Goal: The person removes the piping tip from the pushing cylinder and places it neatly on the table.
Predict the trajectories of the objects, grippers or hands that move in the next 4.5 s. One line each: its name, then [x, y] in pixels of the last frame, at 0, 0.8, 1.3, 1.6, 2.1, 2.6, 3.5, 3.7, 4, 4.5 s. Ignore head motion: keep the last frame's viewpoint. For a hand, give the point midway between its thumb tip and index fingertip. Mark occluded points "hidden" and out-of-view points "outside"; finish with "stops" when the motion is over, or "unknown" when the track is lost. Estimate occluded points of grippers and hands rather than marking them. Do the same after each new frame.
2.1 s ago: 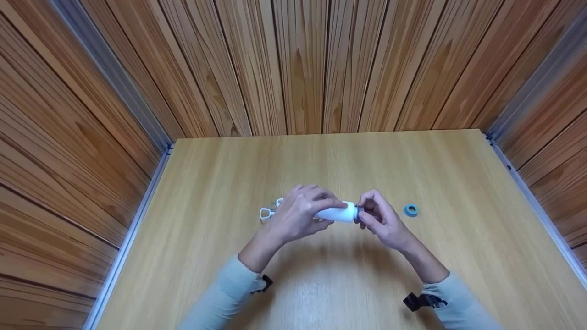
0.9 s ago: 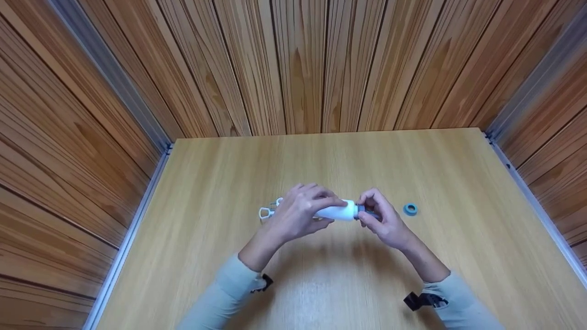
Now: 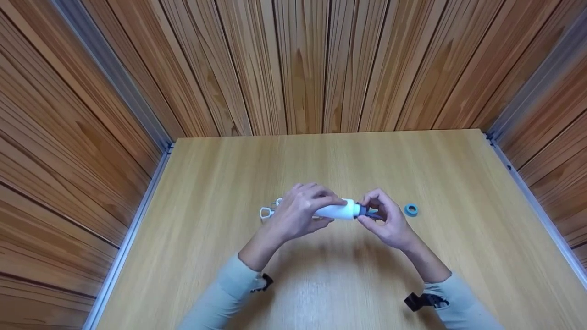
white pushing cylinder with gray collar: [327, 211] [324, 209] [317, 212] [309, 215] [297, 222] [298, 231] [299, 241] stops
left hand: [344, 213] [341, 212] [334, 215] [327, 218] [313, 225] [312, 234] [313, 243] stops
right hand: [364, 212] [370, 210] [374, 210] stops

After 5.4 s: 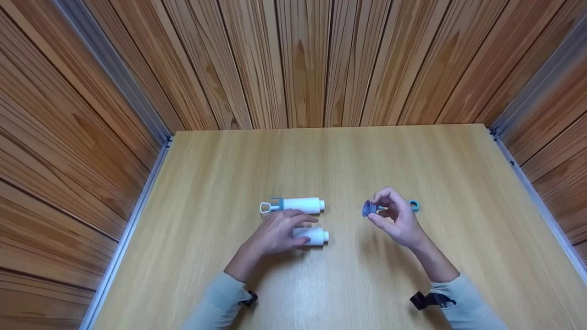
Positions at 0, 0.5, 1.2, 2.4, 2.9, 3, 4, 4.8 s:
gray screw ring: [369, 208] [367, 208] [359, 208] [348, 213] [345, 214] [345, 213] [339, 211] [330, 208]
gray piping tip: [379, 212] [377, 212] [370, 211] [358, 216] [355, 216] [355, 216] [349, 212] [340, 211]
left hand: [317, 230] [318, 221] [318, 211] [342, 214] [345, 214] [346, 214] [341, 211] [333, 210]
right hand: [376, 210] [371, 209] [363, 209] [351, 214] [348, 215] [348, 214] [353, 212] [355, 216]

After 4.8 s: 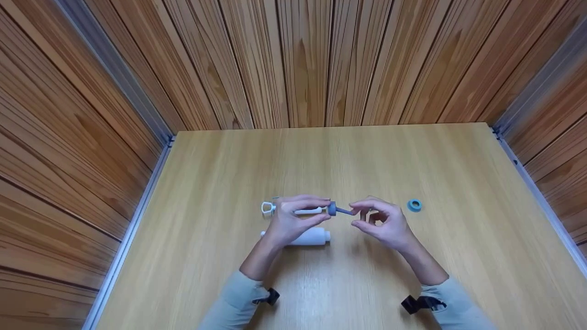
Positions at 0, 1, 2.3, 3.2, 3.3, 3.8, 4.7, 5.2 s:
gray screw ring: [332, 208] [339, 213] [344, 214] [344, 214] [344, 215] [344, 214] [347, 216] [353, 212]
left hand: [335, 210] [341, 215] stops

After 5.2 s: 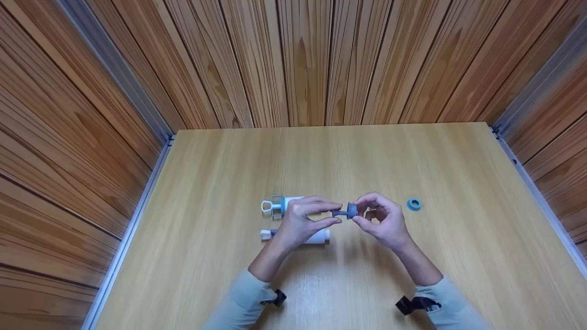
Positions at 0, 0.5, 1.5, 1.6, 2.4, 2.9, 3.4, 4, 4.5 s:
gray screw ring: [352, 211] [356, 210] [384, 208] [387, 209] [413, 214] [425, 213] [427, 214] [425, 218] [424, 222]
gray piping tip: [342, 213] [344, 212] [346, 211] [348, 211] [371, 215] [384, 221] [387, 225] [385, 233] [381, 234]
left hand: [345, 214] [345, 212] [347, 211] [349, 211] [373, 215] [386, 222] [387, 225] [388, 233] [386, 234]
right hand: [360, 212] [364, 211] [391, 210] [394, 211] [420, 217] [433, 216] [435, 217] [433, 221] [430, 224]

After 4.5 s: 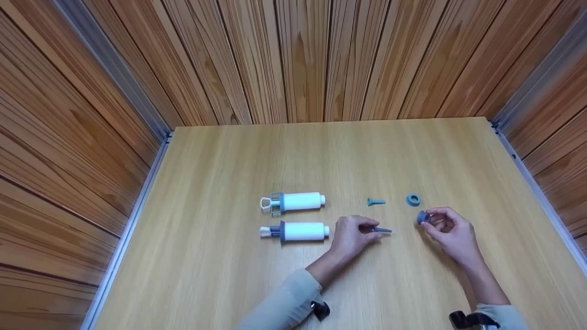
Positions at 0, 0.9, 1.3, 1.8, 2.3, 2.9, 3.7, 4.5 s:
gray screw ring: [423, 217] [421, 228] stops
left hand: [385, 230] [381, 232] [382, 233] [382, 233] [385, 233] [384, 233] [375, 222] [318, 199]
right hand: [430, 219] [427, 228] [426, 229] [425, 229] [425, 230] [425, 227] [426, 212] [438, 196]

